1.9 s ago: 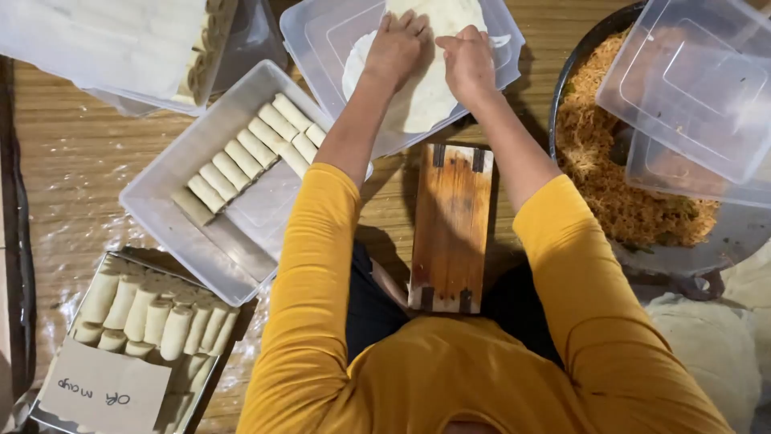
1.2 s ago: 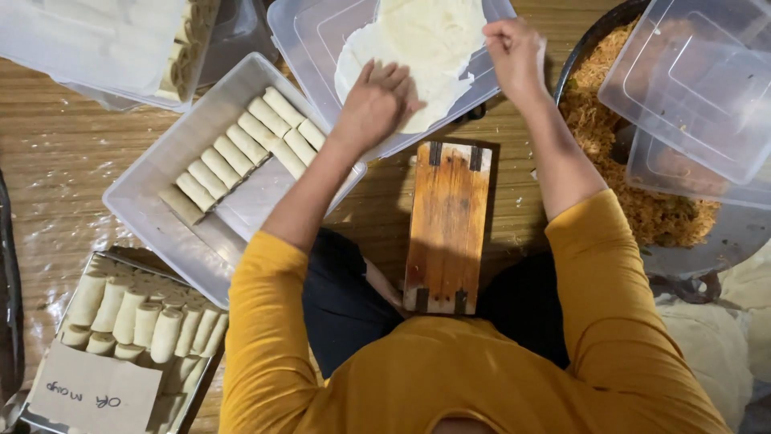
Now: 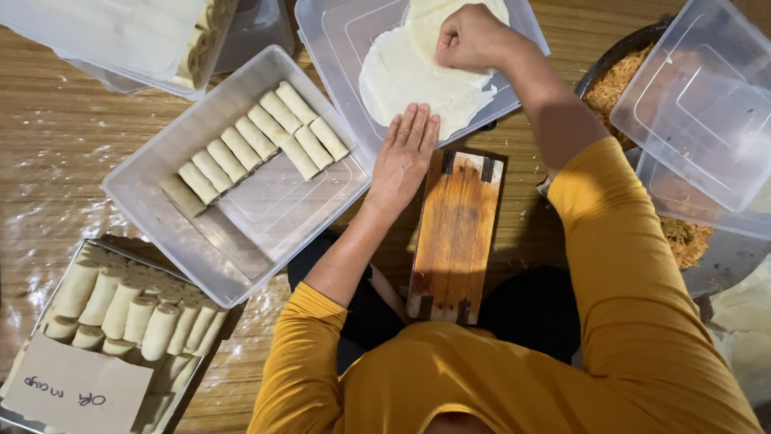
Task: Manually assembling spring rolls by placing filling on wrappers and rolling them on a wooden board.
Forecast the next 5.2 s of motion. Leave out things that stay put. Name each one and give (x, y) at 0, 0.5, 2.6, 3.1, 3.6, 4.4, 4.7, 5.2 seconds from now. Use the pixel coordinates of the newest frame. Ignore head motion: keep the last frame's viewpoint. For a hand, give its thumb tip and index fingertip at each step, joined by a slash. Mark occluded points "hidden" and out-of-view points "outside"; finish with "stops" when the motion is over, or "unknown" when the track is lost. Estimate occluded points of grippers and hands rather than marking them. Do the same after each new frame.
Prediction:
thin pale spring roll wrapper: (453, 24) (457, 24) hidden (526, 214) (486, 246) (494, 241) (467, 203) (444, 211)
left hand: (422, 151)/(433, 113) (423, 151)/(432, 114) (453, 167)/(462, 121) (493, 156)/(519, 186) (500, 230)/(502, 230) (447, 218)/(466, 207) (441, 189)/(446, 188) (407, 232)/(432, 216)
right hand: (451, 60)/(448, 62) (432, 82)/(451, 61) unknown

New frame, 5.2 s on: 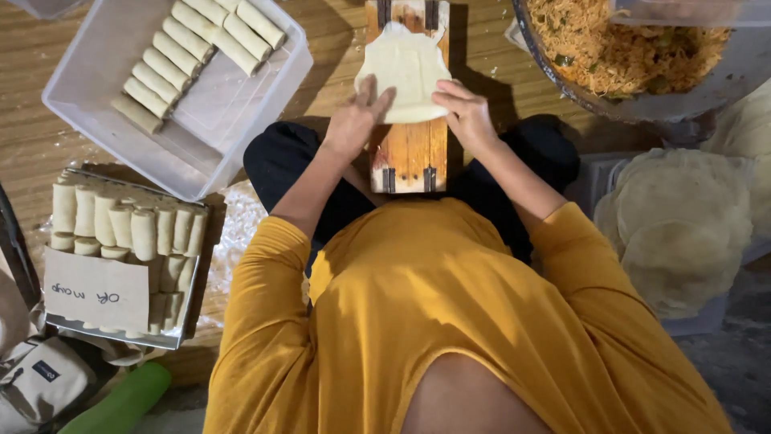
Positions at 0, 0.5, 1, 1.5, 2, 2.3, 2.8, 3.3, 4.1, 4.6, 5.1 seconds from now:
thin pale spring roll wrapper: (404, 76) (406, 101) stops
pinch of orange shredded filling: hidden hidden hidden hidden hidden (566, 2) (410, 122) (415, 119) (414, 120) (402, 119) (407, 124)
left hand: (367, 114)/(389, 87) (393, 156)/(389, 116) (404, 162)/(393, 114) (401, 161)/(391, 114) (400, 158)/(390, 114) (397, 154)/(382, 113) (407, 137)/(401, 109) (407, 130)/(404, 119) (403, 116)/(405, 112) (384, 117)/(393, 113) (390, 129)/(392, 124)
right hand: (444, 107)/(433, 95) (438, 156)/(436, 120) (595, 2)/outside outside outside (568, 7)/outside (415, 127)/(410, 118) (419, 124)/(414, 118) (469, 103)/(475, 84) (587, 69)/(565, 62) (411, 133)/(407, 120)

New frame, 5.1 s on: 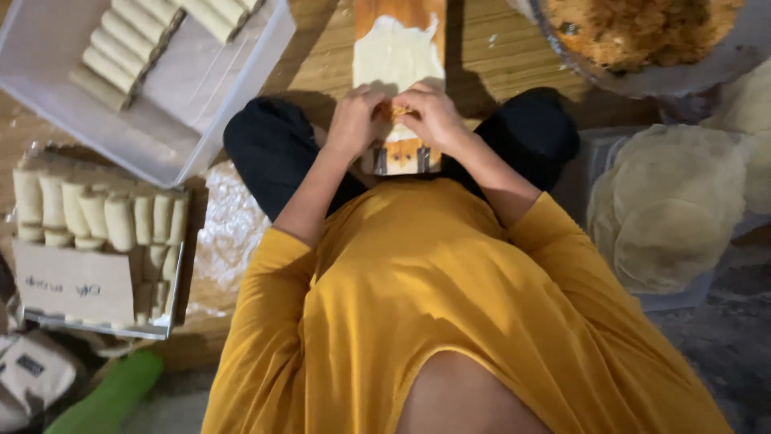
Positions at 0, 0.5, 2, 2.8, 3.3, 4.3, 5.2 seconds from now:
left hand: (381, 116)/(383, 111) (379, 120)/(376, 97) (379, 113)/(384, 103) (384, 114)/(388, 107) (394, 126)/(398, 89) (404, 126)/(409, 102) (396, 101)/(396, 83)
right hand: (403, 120)/(398, 106) outside (406, 119)/(404, 115) (432, 108)/(435, 111) (429, 118)/(423, 103) (432, 112)/(434, 117) outside

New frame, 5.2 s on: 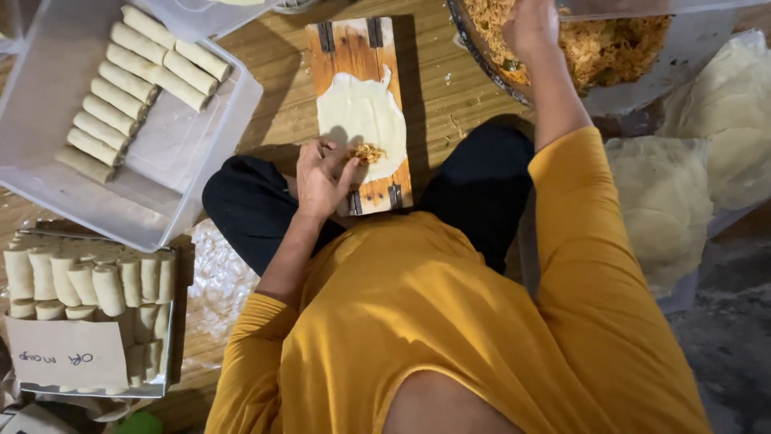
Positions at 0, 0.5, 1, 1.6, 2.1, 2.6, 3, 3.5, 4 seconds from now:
left hand: (353, 161)/(351, 146) (336, 164)/(337, 152) (328, 168)/(330, 158) (353, 165)/(355, 147) (354, 180)/(353, 183) (369, 167)/(367, 167) (349, 162)/(347, 160) (342, 148)/(342, 145) (388, 173)/(377, 139)
right hand: (522, 21)/(516, 20) (496, 39)/(496, 30) (382, 151)/(384, 154) (373, 161)/(365, 145) (389, 155)/(385, 152) (381, 169)/(382, 166) (385, 153)/(380, 147) (387, 142)/(388, 140) (391, 138)/(390, 139)

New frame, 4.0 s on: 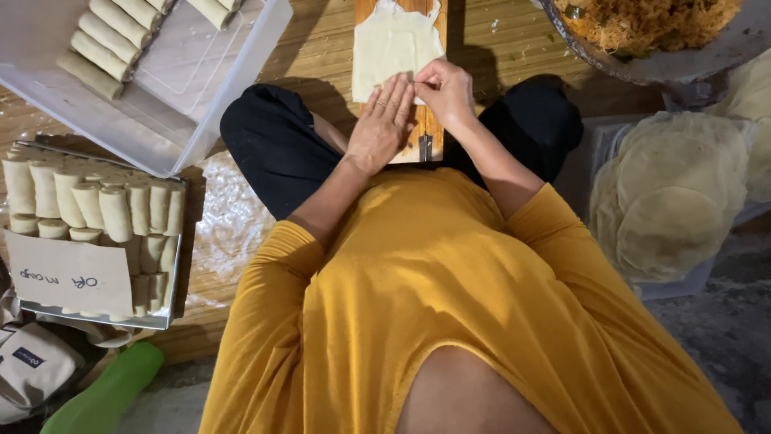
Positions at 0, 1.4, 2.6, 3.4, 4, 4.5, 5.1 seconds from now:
thin pale spring roll wrapper: (396, 54) (383, 55) (399, 54) (402, 54) (383, 51) (376, 52) (381, 57)
left hand: (414, 124)/(407, 84) (404, 121)/(404, 86) (405, 70)/(395, 75) (404, 76)/(401, 81) (360, 101)/(361, 102) (366, 103)/(364, 99) (385, 104)/(382, 96)
right hand: (420, 85)/(421, 85) (408, 148)/(436, 113) (422, 109)/(420, 105) (432, 26)/(434, 30) (377, 98)/(374, 96) (378, 70)/(371, 70) (383, 45)/(383, 19)

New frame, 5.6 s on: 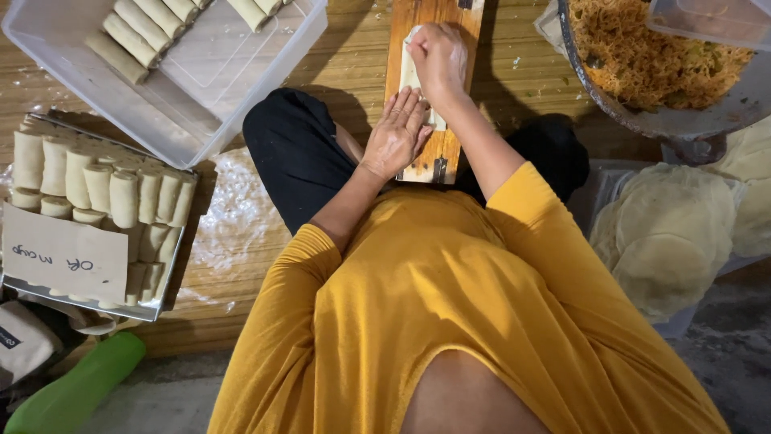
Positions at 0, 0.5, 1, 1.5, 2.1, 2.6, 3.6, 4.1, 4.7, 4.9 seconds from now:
thin pale spring roll wrapper: (417, 75) (431, 73) (436, 78) (437, 74) (439, 71) (442, 60) (456, 19) (439, 87) (374, 123) (335, 107)
left hand: (429, 126)/(421, 98) (435, 122)/(424, 105) (426, 127)/(422, 120) (416, 93)/(423, 93) (415, 68)/(420, 43) (424, 51)/(418, 46) (443, 38)/outside (429, 79)/(435, 63) (375, 124)/(372, 117) (329, 112)/(326, 110)
right hand: (420, 45)/(420, 52) (453, 99)/(454, 99) (441, 128)/(443, 120) (453, 94)/(446, 100) (457, 75)/(454, 74) (464, 58)/(460, 55) (454, 48)/(461, 4) (457, 95)/(443, 76) (393, 144)/(384, 112) (375, 147)/(378, 93)

